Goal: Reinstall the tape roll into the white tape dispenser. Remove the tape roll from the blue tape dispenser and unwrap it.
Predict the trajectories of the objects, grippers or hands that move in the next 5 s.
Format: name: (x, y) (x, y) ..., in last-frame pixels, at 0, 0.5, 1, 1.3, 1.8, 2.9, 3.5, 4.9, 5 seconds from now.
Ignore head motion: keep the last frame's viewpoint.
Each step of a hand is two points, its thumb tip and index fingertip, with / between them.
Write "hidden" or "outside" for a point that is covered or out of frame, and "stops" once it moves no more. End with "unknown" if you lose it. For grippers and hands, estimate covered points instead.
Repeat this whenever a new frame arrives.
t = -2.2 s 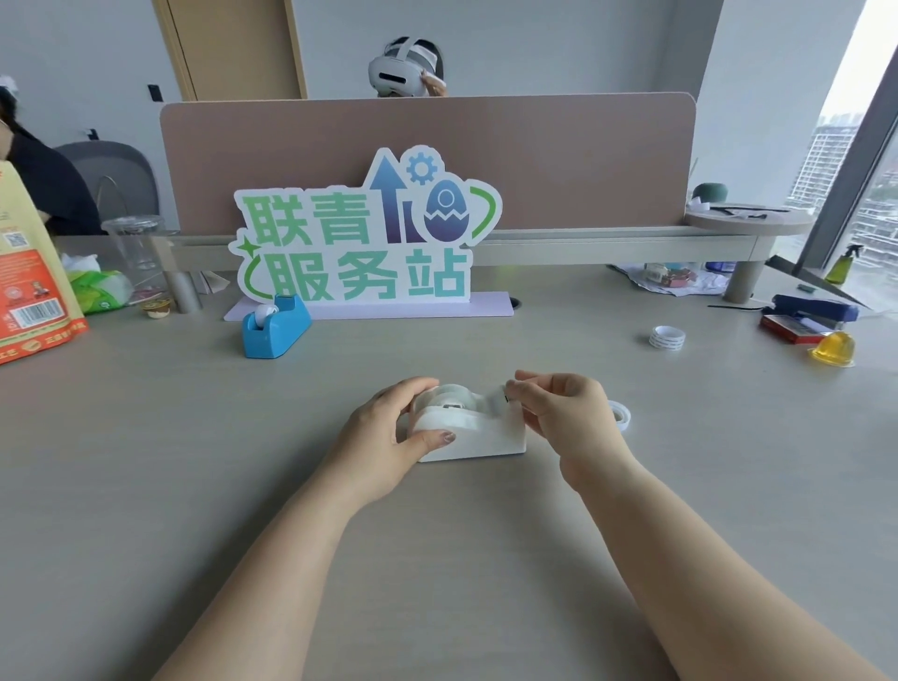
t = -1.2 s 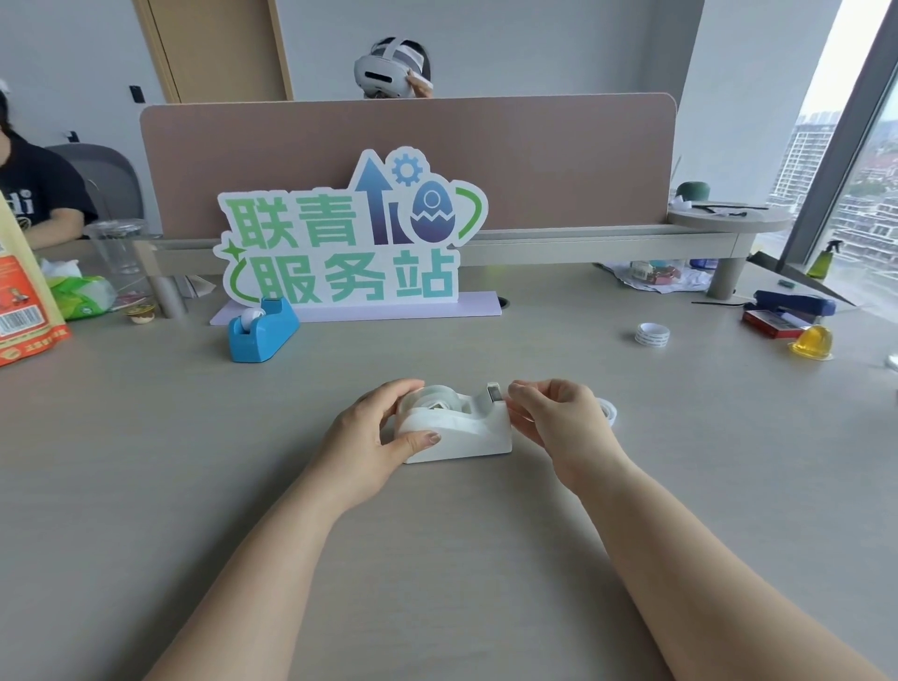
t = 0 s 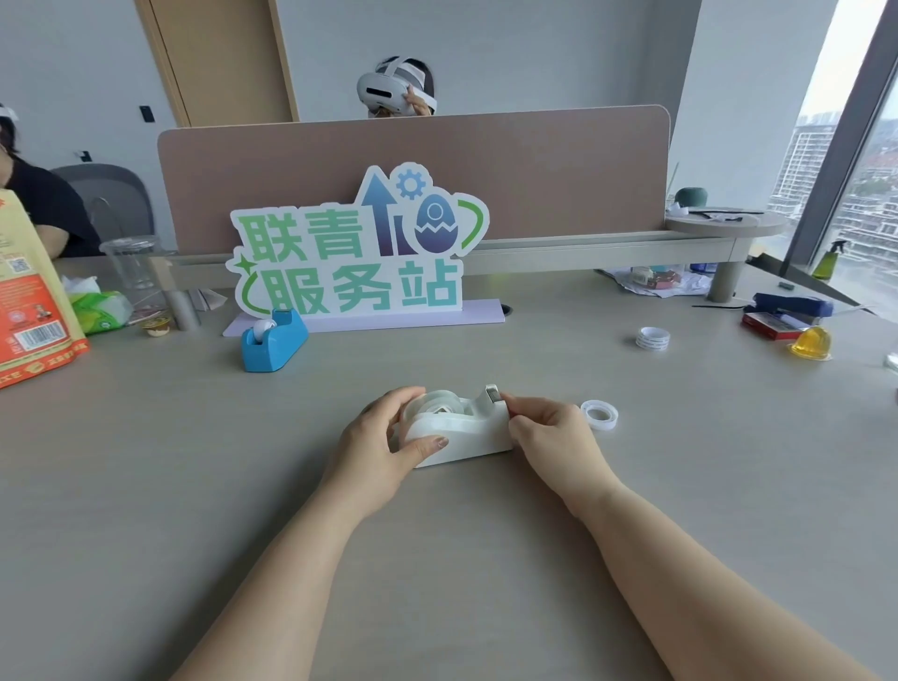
white tape dispenser: (459, 430) (452, 426) (424, 410) (397, 405) (337, 350) (338, 340) stops
blue tape dispenser: (274, 344) (274, 344) (274, 344) (274, 344) (274, 344) (283, 402) (441, 464) (451, 451) (450, 450)
wide white tape roll: (262, 329) (262, 329) (262, 329) (262, 329) (262, 329) (262, 389) (423, 434) (436, 420) (435, 419)
left hand: (441, 442)/(423, 392) (441, 439)/(419, 391) (418, 434)/(387, 391) (379, 455)/(356, 388) (279, 378)/(258, 355) (274, 411)/(246, 392) (416, 481)/(409, 412) (435, 415)/(438, 414) (435, 413)/(436, 413)
right hand: (510, 418)/(481, 400) (495, 424)/(476, 420) (469, 415)/(489, 390) (380, 441)/(406, 414) (320, 369)/(349, 349) (351, 407)/(398, 352) (473, 480)/(474, 421) (479, 459)/(484, 409) (480, 458)/(485, 409)

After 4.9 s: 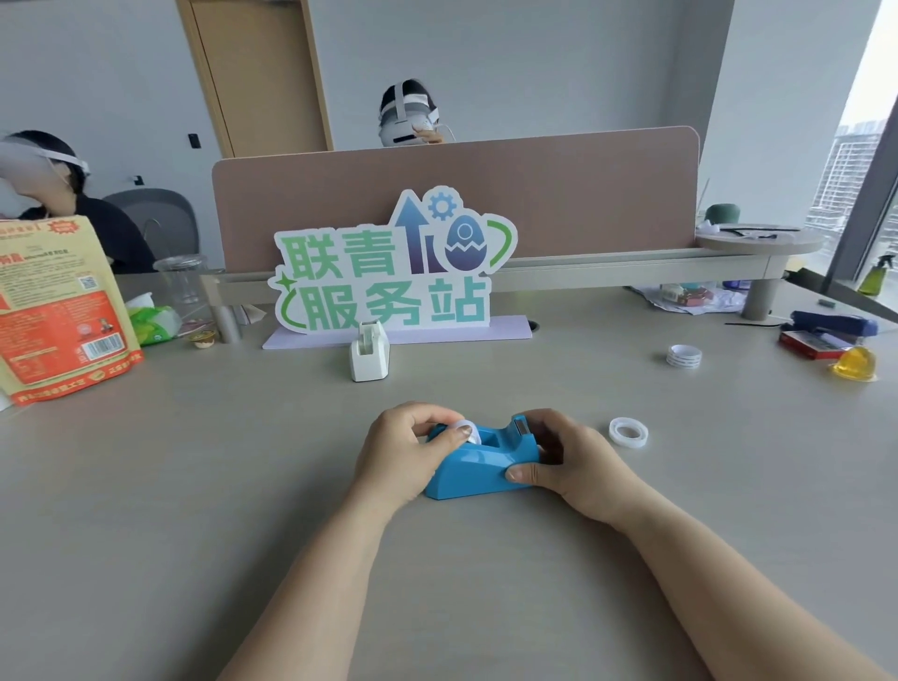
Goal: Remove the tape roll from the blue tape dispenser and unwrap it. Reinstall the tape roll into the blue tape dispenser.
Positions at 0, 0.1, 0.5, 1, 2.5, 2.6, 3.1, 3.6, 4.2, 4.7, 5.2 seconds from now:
blue tape dispenser: (481, 463) (480, 463) (481, 463) (489, 444) (479, 441) stops
wide white tape roll: (467, 433) (466, 432) (463, 430) (484, 409) (683, 432) (684, 432) (662, 426) (662, 457) (659, 472) stops
clear ribbed tape roll: (683, 357) (683, 357) (683, 357) (683, 357) (683, 357) (683, 357) (683, 357) (683, 357) (683, 357) (682, 356) (697, 374)
small white tape spindle: hidden hidden hidden hidden (700, 438) (701, 437) (727, 428) (712, 437) (646, 401) (649, 361) (640, 370)
left hand: (466, 428)/(469, 427) (466, 426)/(467, 426) (456, 424)/(455, 419) (483, 415)/(479, 400) (689, 433)/(677, 433) (695, 433)/(677, 433) (665, 422)/(656, 424) (655, 443)/(654, 419) (641, 403)/(640, 388) (644, 359)/(644, 354) (637, 373)/(637, 365)
right hand: (508, 472)/(513, 423) (509, 472)/(514, 424) (517, 467)/(515, 426) (515, 445)/(537, 391) (698, 453)/(694, 437) (695, 450)/(695, 437) (732, 432)/(734, 431) (717, 442)/(720, 441) (712, 429)/(711, 419) (681, 357)/(683, 342) (694, 379)/(689, 375)

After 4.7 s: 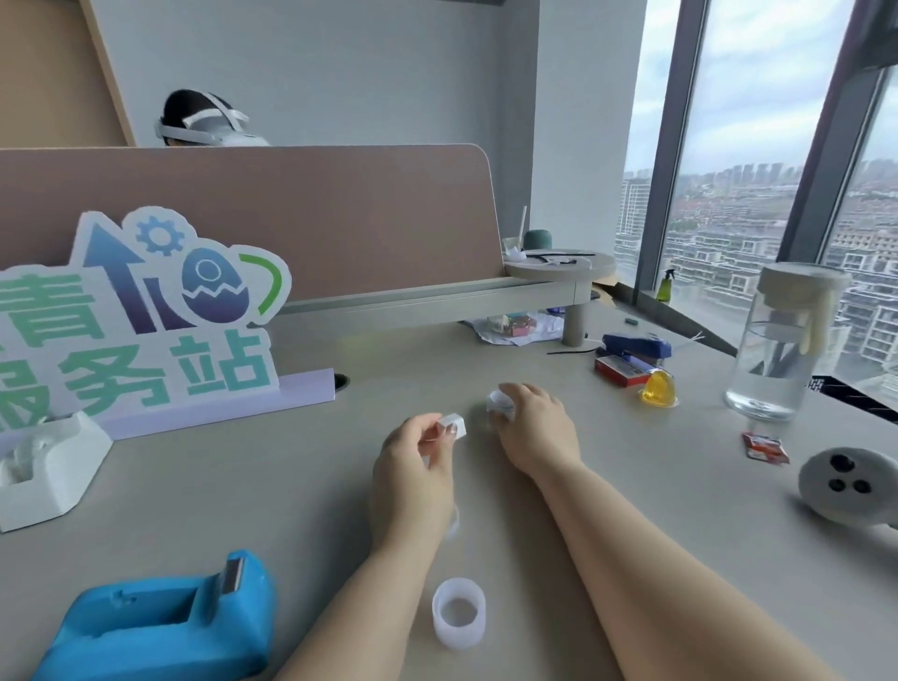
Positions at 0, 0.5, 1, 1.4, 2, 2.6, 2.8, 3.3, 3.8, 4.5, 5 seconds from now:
clear ribbed tape roll: (501, 404) (507, 436) (478, 573) (448, 584) (432, 581) (425, 621) (422, 626) (418, 636) (408, 653) (417, 633) (411, 627)
small white tape spindle: (452, 427) (426, 454) (410, 629) (416, 612) (417, 598) (412, 646) (414, 651) (412, 658) (408, 665) (419, 637) (411, 635)
left hand: (445, 426)/(446, 418) (422, 459)/(421, 448) (413, 655)/(408, 609) (419, 627)/(415, 591) (424, 624)/(412, 560) outside/(423, 582) outside/(404, 616) outside/(422, 606) outside/(407, 640) (432, 658)/(422, 619) (430, 646)/(418, 594)
right hand: (497, 408)/(500, 387) (501, 446)/(499, 439) (475, 587)/(471, 579) (468, 595)/(454, 595) (447, 608)/(443, 556) (455, 625)/(448, 578) (452, 620)/(442, 578) (450, 633)/(435, 612) outside/(418, 614) (448, 631)/(432, 598) (443, 634)/(428, 594)

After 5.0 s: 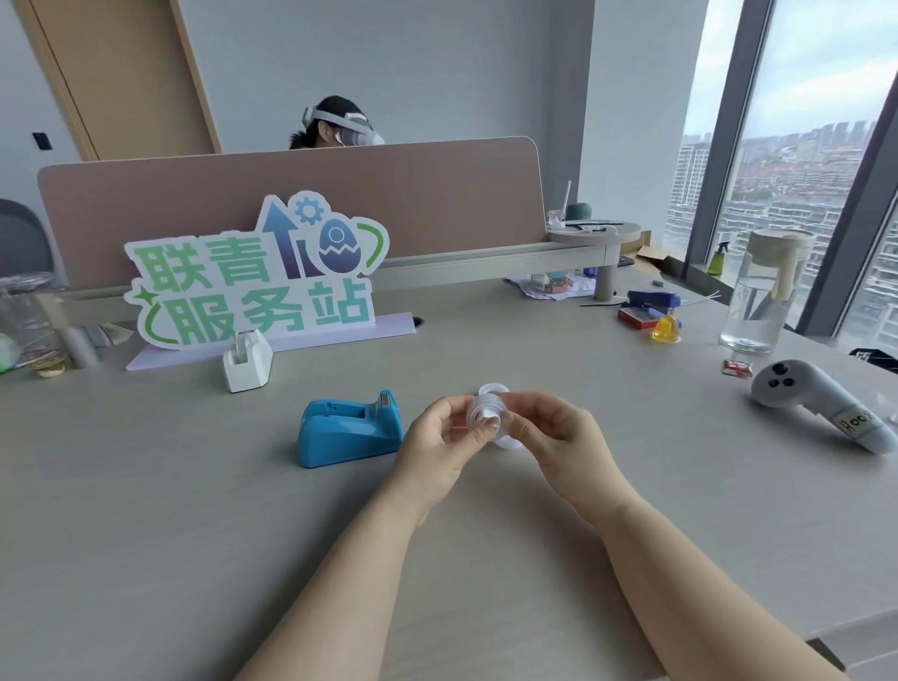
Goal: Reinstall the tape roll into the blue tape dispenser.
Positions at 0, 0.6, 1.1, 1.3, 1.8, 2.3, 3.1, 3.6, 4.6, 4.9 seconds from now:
clear ribbed tape roll: (487, 414) (486, 414) (478, 414) (483, 416) (487, 421) (480, 421) (481, 421) (477, 423) (468, 417) (336, 387)
small white tape spindle: (487, 417) (486, 418) (474, 411) (478, 412) (483, 414) (479, 414) (478, 416) (476, 416) (466, 414) (340, 392)
left hand: (497, 419)/(490, 403) (493, 416)/(483, 405) (471, 403)/(479, 392) (477, 402)/(487, 397) (480, 406)/(493, 401) (478, 404)/(489, 405) (476, 407)/(482, 401) (472, 405)/(483, 403) (467, 404)/(469, 390) (343, 387)/(332, 363)
right hand: (504, 413)/(495, 401) (500, 419)/(494, 401) (510, 412)/(501, 394) (491, 431)/(494, 397) (507, 416)/(498, 403) (500, 420)/(485, 410) (501, 424)/(487, 414) (497, 423)/(484, 416) (512, 418)/(491, 405) (414, 381)/(406, 374)

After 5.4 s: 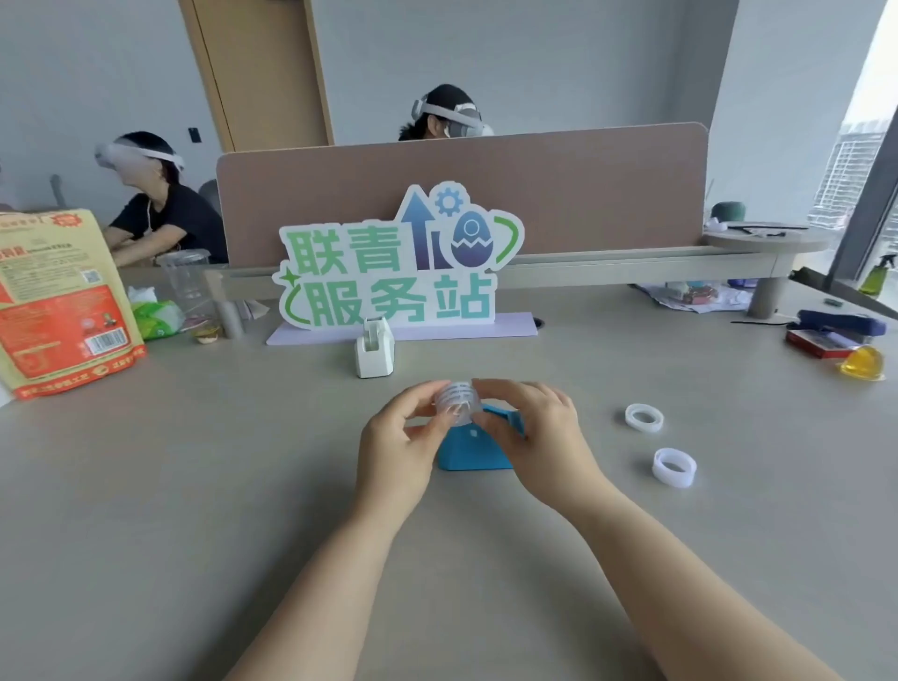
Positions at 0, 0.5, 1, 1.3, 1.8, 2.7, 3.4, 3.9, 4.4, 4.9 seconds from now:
clear ribbed tape roll: (457, 402) (467, 399) (467, 404) (466, 405) (469, 404) (463, 411) (472, 410) stops
left hand: (454, 407)/(456, 386) (432, 404)/(445, 382) (446, 411)/(455, 384) (439, 415)/(454, 385) (441, 415)/(455, 383) (453, 412)/(458, 392) (464, 429)/(465, 389) (462, 428)/(458, 398) (465, 430)/(468, 404) (465, 429)/(466, 401)
right hand: (478, 409)/(470, 385) (490, 397)/(482, 384) (489, 405)/(477, 389) (493, 405)/(481, 390) (499, 399)/(479, 386) (482, 409)/(469, 404) (488, 408)/(481, 382) (496, 407)/(490, 403) (487, 398)/(487, 406) (493, 396)/(488, 409)

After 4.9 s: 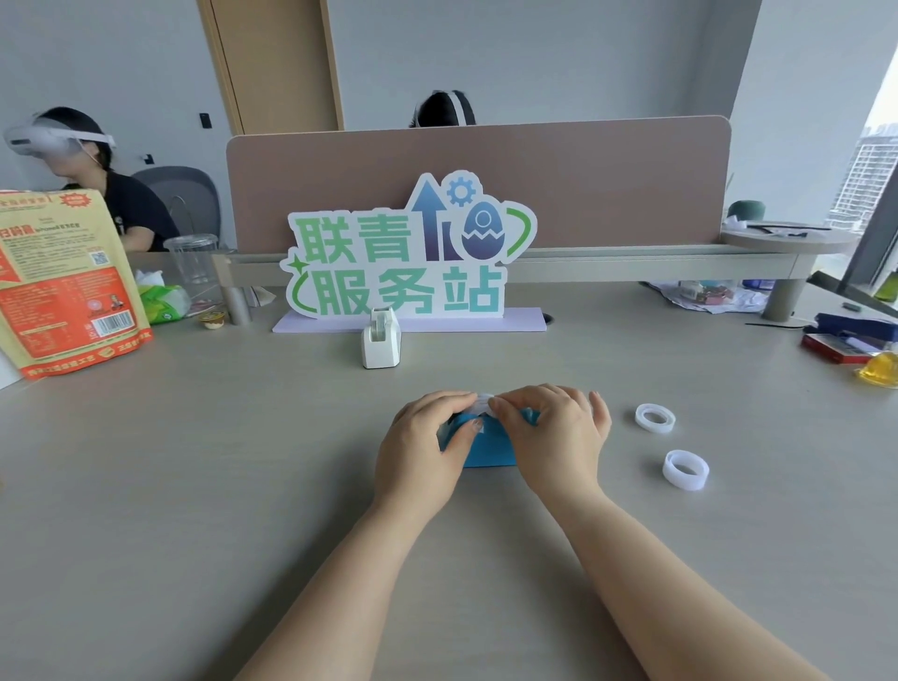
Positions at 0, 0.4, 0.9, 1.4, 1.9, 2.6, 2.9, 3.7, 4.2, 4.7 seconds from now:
clear ribbed tape roll: (483, 404) (485, 406) (473, 410) (473, 417) stops
left hand: (472, 423)/(474, 395) (473, 421)/(469, 408) (485, 430)/(470, 398) (500, 439)/(470, 402) (500, 441)/(469, 406) (499, 435)/(478, 406) stops
right hand: (502, 391)/(496, 404) (514, 381)/(512, 398) (494, 393)/(494, 404) (500, 389)/(499, 394) (489, 391)/(494, 398) (515, 393)/(491, 398) (499, 399)/(481, 399) (497, 395)/(477, 400) (491, 406)/(475, 416) (510, 399)/(479, 407)

